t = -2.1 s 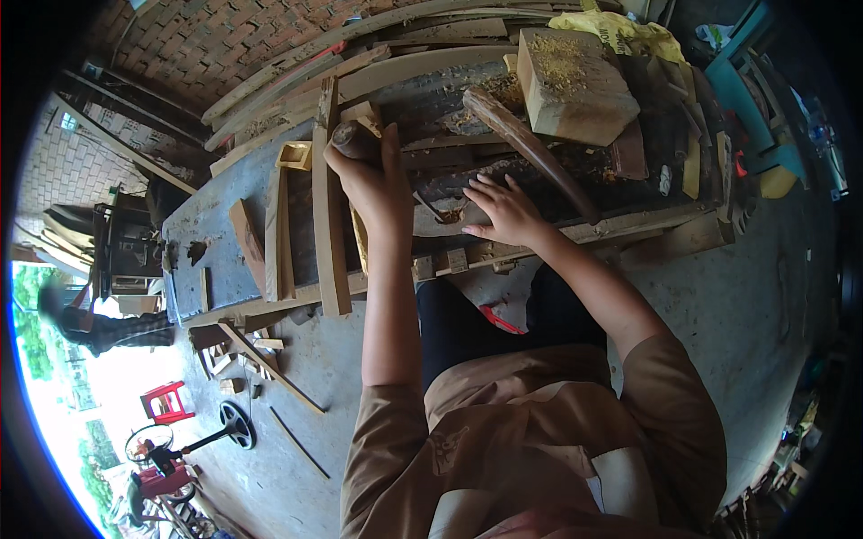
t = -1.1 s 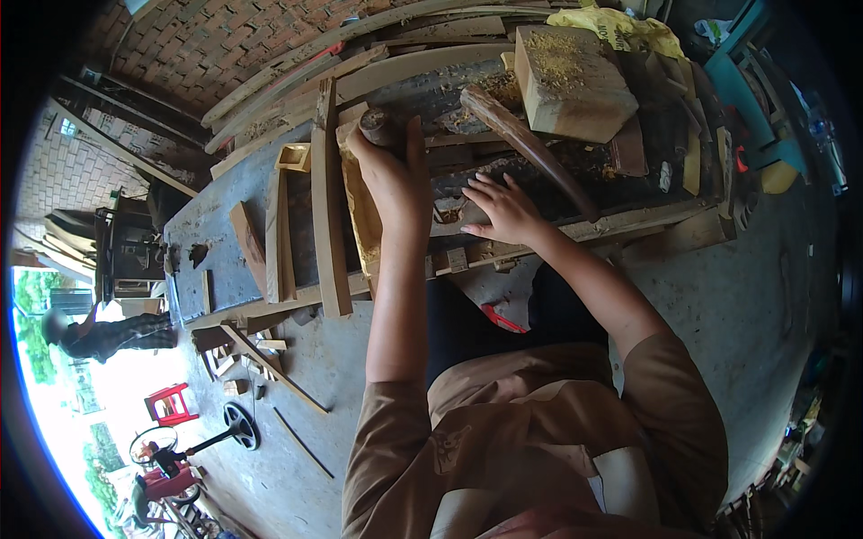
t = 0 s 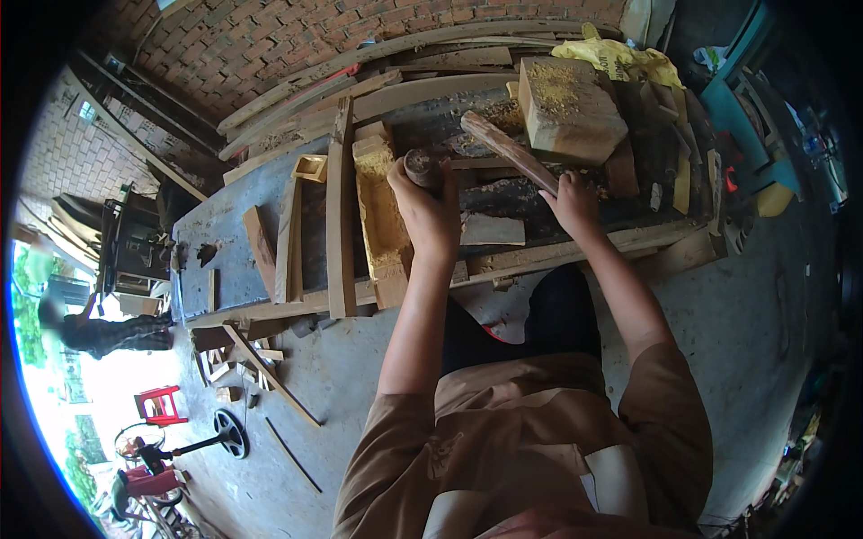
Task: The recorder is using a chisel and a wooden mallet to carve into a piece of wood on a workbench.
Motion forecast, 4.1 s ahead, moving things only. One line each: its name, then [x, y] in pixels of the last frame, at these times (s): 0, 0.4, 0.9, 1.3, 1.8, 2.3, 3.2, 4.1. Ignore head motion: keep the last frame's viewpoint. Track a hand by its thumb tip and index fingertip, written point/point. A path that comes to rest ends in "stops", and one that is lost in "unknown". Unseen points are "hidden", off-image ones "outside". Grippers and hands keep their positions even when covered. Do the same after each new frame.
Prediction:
wooden-handled chisel: [426, 175] [426, 187] [437, 195] [445, 202] [436, 197] [432, 198] [419, 215] [405, 273]
dark wooden club mallet: [518, 156] [522, 98] [518, 197] [512, 191] [493, 147] [521, 132] [516, 164] [516, 164]
left hand: [449, 164]/[409, 157] [448, 178]/[407, 170] [460, 187]/[419, 175] [463, 191]/[428, 178] [458, 187]/[423, 177] [454, 187]/[419, 177] [446, 200]/[411, 194] [439, 260]/[418, 254]
right hand: [544, 191]/[565, 179] [592, 199]/[601, 172] [613, 234]/[624, 190] [605, 235]/[618, 195] [591, 244]/[604, 192] [573, 198]/[595, 189] [459, 249]/[468, 202] [460, 252]/[470, 208]

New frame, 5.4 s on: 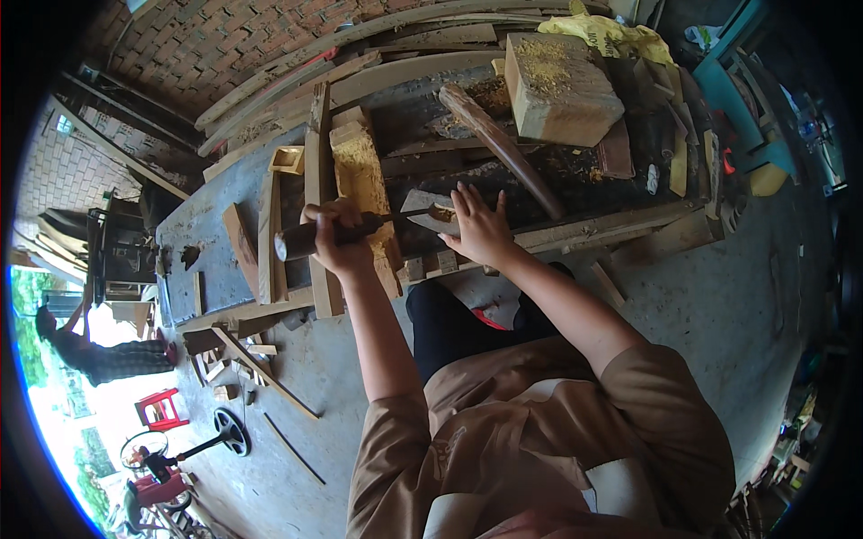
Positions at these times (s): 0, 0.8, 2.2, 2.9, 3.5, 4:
wooden-handled chisel: [340, 233] [386, 161] [401, 137] [376, 144] [403, 152] [392, 158]
left hand: [318, 220]/[331, 219] [419, 144]/[406, 150] [424, 116]/[416, 130] [401, 135]/[388, 127] [432, 147]/[423, 145] [409, 125]/[405, 139]

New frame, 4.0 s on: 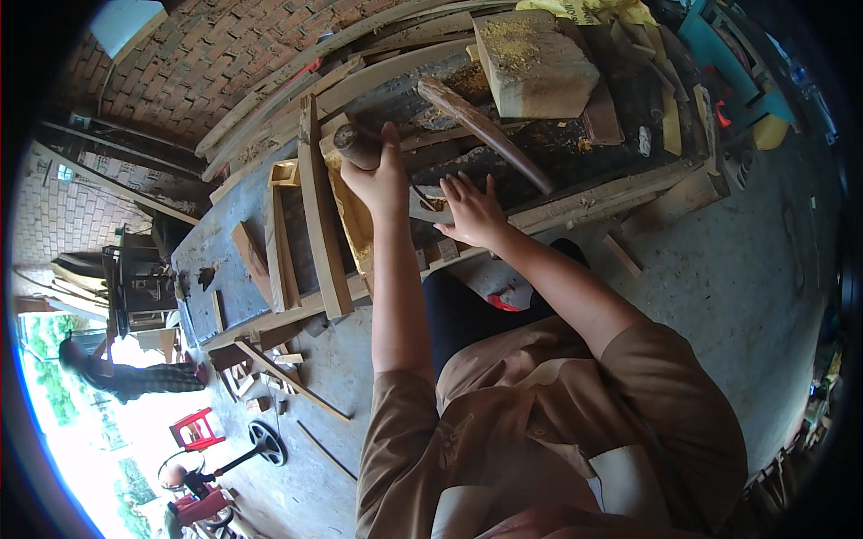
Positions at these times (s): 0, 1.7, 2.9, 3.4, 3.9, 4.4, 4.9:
wooden-handled chisel: [372, 158] [403, 175] [408, 170] [423, 168] [417, 174] [416, 180] [410, 180]
dark wooden club mallet: [487, 131] [470, 120] [506, 108] [551, 67] [538, 79] [498, 145] [480, 181]
left hand: [383, 125]/[382, 139] [423, 157]/[404, 159] [430, 159]/[410, 162] [441, 163]/[420, 155] [434, 165]/[415, 166] [439, 168]/[418, 160] [436, 168]/[421, 160]

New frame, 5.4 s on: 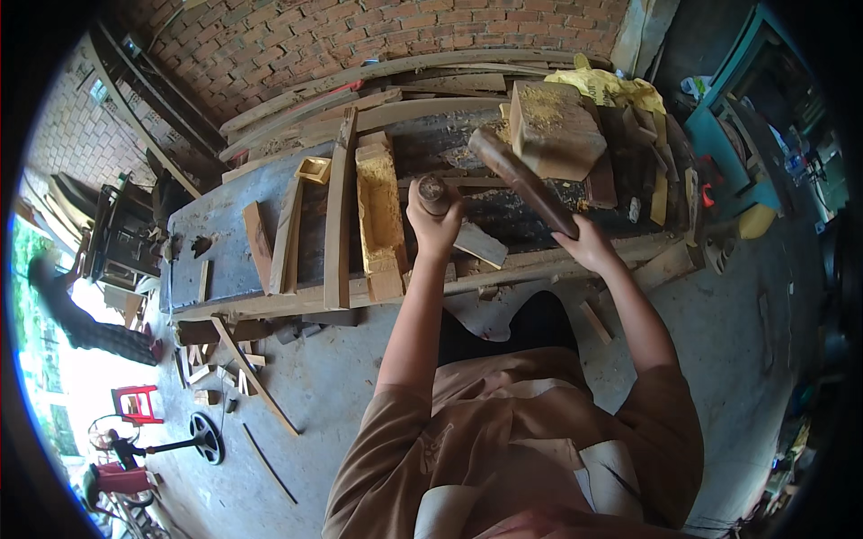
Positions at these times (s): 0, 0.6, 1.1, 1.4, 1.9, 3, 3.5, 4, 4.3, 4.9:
wooden-handled chisel: [434, 197] [428, 201] [436, 184] [428, 209] [485, 191] [509, 228] [514, 226] [520, 222] [527, 220] [532, 194]
dark wooden club mallet: [525, 182] [511, 174] [504, 167] stops
small flat wood workpiece with mortise: [469, 239] [469, 239] [469, 239] [436, 233] [459, 227] [481, 214] [479, 204] [479, 204] [479, 205] [485, 224]
left hand: [455, 190]/[440, 186] [451, 193]/[437, 192] [455, 201]/[447, 181] [444, 246]/[437, 201] [469, 237]/[435, 204] [475, 240]/[462, 199] [475, 229]/[454, 194] [475, 229]/[454, 195] [476, 231]/[454, 195] [482, 251]/[463, 211]
right hand: [553, 237]/[563, 227] [520, 210]/[536, 199] [425, 194]/[427, 153] [432, 198]/[427, 194] [501, 156]/[484, 168] [551, 240]/[542, 247] [562, 227]/[545, 230] [573, 220]/[551, 226] [590, 216]/[560, 219] [611, 166]/[572, 180]

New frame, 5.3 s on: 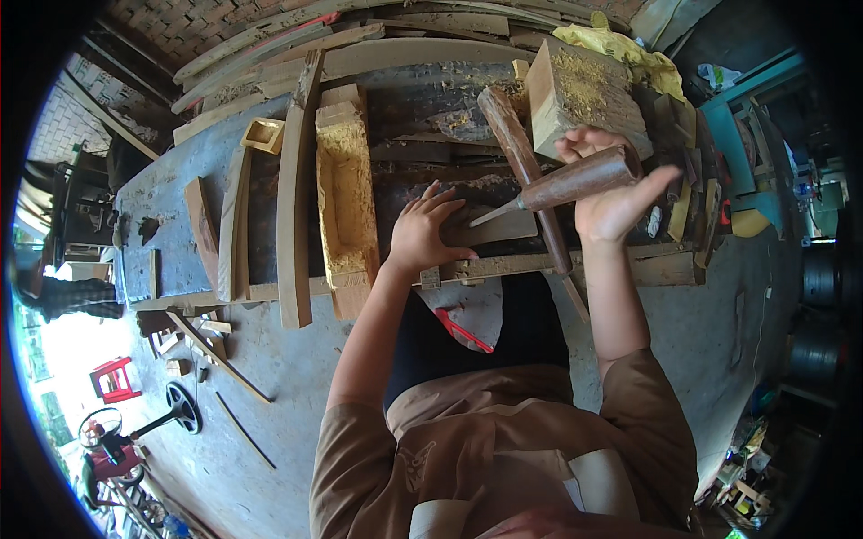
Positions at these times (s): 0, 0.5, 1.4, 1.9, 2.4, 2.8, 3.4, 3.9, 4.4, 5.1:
wooden-handled chisel: [566, 185] [553, 206] [549, 192] [560, 186] [557, 189] [571, 205] [569, 209] [571, 226] [549, 217] [517, 211]
dark wooden club mallet: [526, 167] [526, 167] [526, 167] [526, 167] [526, 167] [526, 167] [526, 167] [526, 167] [526, 167] [521, 149]
small flat wood workpiece with mortise: [488, 224] [489, 229] [490, 230] [491, 230] [493, 229] [492, 232] [502, 234] [510, 236] [406, 285] [406, 285]
right hand: [683, 175]/[602, 156] [628, 211]/[592, 191] [608, 176]/[576, 167] [632, 160]/[600, 157] [629, 162]/[599, 162] [654, 186]/[628, 179] [652, 194]/[627, 186] [644, 226]/[610, 193] [630, 230]/[604, 166] [536, 207]/[539, 194]

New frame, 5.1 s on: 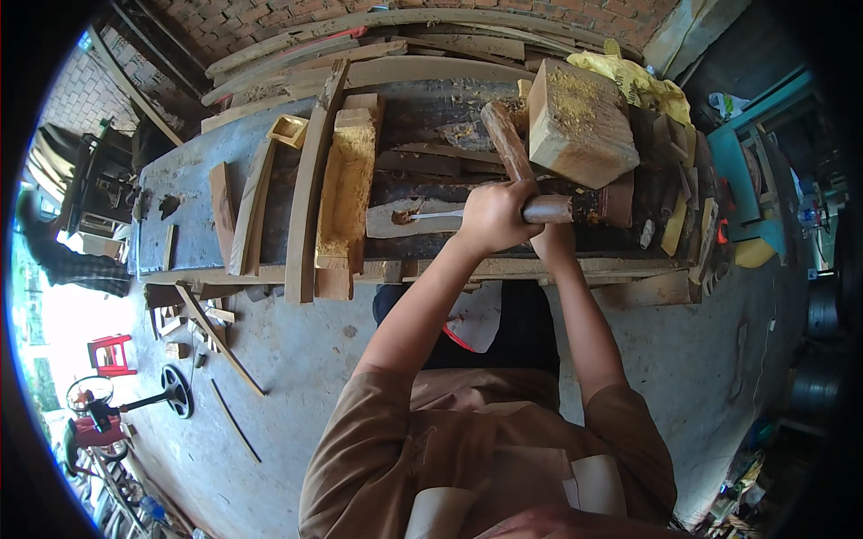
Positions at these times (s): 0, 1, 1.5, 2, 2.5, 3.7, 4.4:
wooden-handled chisel: [506, 212] [489, 196] [485, 193] [480, 193] [472, 194] [461, 199] [471, 216]
dark wooden club mallet: [518, 162] [595, 219] [650, 209] [696, 221] [697, 227] [594, 200] [515, 159]
left hand: [538, 223]/[533, 198] [520, 205]/[518, 176] [519, 200]/[512, 176] [512, 201]/[508, 176] [506, 202]/[499, 177] [495, 206]/[489, 184] [500, 232]/[501, 206]
right hand: [529, 215]/[533, 204] [595, 300]/[613, 279] [600, 287]/[616, 273] [605, 272]/[624, 262] [596, 275]/[617, 260] [579, 283]/[599, 262] [532, 206]/[547, 199]

